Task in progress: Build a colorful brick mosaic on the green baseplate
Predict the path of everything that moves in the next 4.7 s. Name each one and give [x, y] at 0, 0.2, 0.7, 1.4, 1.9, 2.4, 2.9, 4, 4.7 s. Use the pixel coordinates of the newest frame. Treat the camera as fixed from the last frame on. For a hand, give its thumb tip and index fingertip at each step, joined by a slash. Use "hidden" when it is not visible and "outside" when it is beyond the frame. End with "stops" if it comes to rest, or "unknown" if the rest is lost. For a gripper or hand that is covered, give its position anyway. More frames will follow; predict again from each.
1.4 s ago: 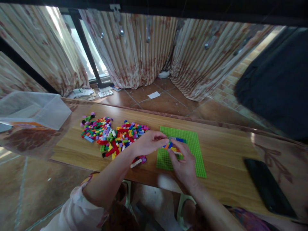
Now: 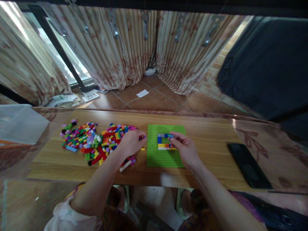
blue brick: [171, 137] [169, 137] [163, 142] hidden hidden hidden hidden hidden hidden
small lilac brick: hidden [148, 138] [148, 139] [148, 140] [156, 138] hidden hidden hidden hidden
left hand: [147, 139]/[146, 142] [144, 139]/[146, 139] [161, 145]/[163, 147] [148, 137]/[150, 140] [154, 141]/[154, 143] [159, 142]/[161, 143] [161, 140]/[164, 141] [157, 143]/[160, 139] [157, 144]/[161, 141]
right hand: [170, 139]/[169, 134] [168, 140]/[169, 134] [161, 146]/[163, 142] [150, 159]/[141, 158] [160, 146]/[155, 143] [161, 142]/[160, 141] [164, 141]/[161, 139] stops

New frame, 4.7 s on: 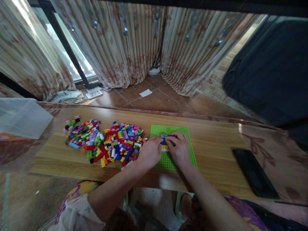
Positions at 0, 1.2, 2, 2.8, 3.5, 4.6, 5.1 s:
small lilac brick: hidden [152, 140] [152, 140] [159, 138] [168, 141] hidden hidden
left hand: [160, 145]/[164, 142] [144, 131]/[149, 130] [144, 142]/[148, 140] [160, 142]/[162, 142] [170, 142]/[167, 148] [161, 137]/[160, 142] [161, 138]/[160, 144]
right hand: [167, 139]/[165, 139] [168, 148]/[169, 133] [173, 151]/[169, 134] [168, 147]/[165, 137] [169, 145]/[166, 142] [171, 141]/[167, 140] [168, 142]/[165, 141]

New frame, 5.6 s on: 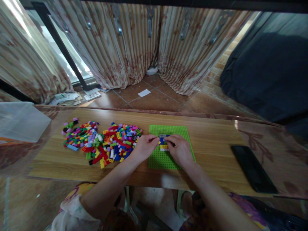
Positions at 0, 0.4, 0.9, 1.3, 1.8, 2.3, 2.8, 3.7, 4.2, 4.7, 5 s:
left hand: [160, 139]/[160, 145] [161, 141]/[161, 148] [161, 142]/[162, 148] [161, 143]/[165, 143] [160, 145]/[165, 142] [160, 144]/[165, 141] [161, 145]/[165, 141] [159, 140]/[164, 138] [164, 141]/[164, 141] [160, 138]/[160, 138] [158, 139]/[161, 137]

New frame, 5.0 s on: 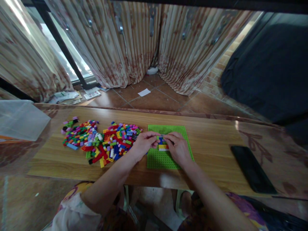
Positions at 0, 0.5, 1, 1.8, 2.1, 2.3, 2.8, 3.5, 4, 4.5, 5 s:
left hand: [158, 138]/[161, 137] [158, 139]/[162, 137] [158, 139]/[162, 137] [157, 140]/[163, 137] [157, 142]/[164, 139] [158, 145]/[164, 140] [160, 145]/[163, 142] [155, 145]/[163, 140] [157, 147]/[162, 143] [156, 147]/[163, 143] [161, 141]/[165, 134]
right hand: [165, 138]/[162, 138] [165, 138]/[161, 139] [165, 139]/[161, 140] [169, 141]/[165, 140] [169, 141]/[165, 140] [169, 141]/[165, 141] [169, 141]/[164, 142] [170, 142]/[165, 141] [169, 143]/[163, 141] [169, 143]/[163, 141] [164, 144]/[161, 137]

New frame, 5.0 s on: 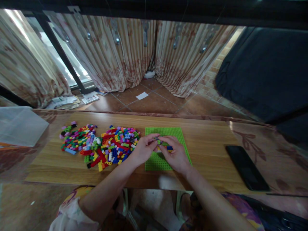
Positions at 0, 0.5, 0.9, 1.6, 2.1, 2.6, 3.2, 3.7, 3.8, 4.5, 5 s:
lime green brick: hidden hidden hidden hidden hidden hidden hidden hidden hidden [138, 131] [158, 141]
left hand: [158, 143]/[162, 137] [155, 142]/[159, 137] [154, 144]/[158, 140] [155, 146]/[159, 142] [155, 146]/[159, 144] [153, 149]/[158, 146] [131, 129]/[136, 125] [131, 137]/[139, 132] [131, 137]/[140, 133] [138, 134]/[141, 133] [156, 143]/[160, 145]
right hand: [161, 146]/[158, 140] [169, 140]/[166, 136] [166, 143]/[163, 139] [164, 142]/[162, 142] [166, 144]/[162, 142] [166, 147]/[161, 143] [176, 137]/[170, 134] [171, 139]/[167, 138] [171, 140]/[167, 138] [174, 138]/[168, 137] [161, 146]/[158, 141]

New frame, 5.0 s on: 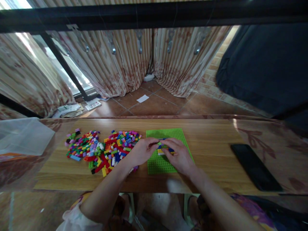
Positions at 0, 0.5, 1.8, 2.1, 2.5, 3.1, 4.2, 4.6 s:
left hand: [158, 146]/[162, 148] [161, 142]/[159, 150] [162, 153]/[163, 149] [162, 153]/[162, 151] [160, 152]/[161, 152] [160, 149]/[161, 148] [130, 145]/[137, 142] [135, 148]/[141, 143]
right hand: [163, 148]/[159, 143] [166, 147]/[162, 145] [173, 147]/[166, 148] [172, 148]/[166, 150] [168, 151]/[166, 153] [182, 140]/[174, 139] [172, 153]/[167, 139] [172, 153]/[166, 140]

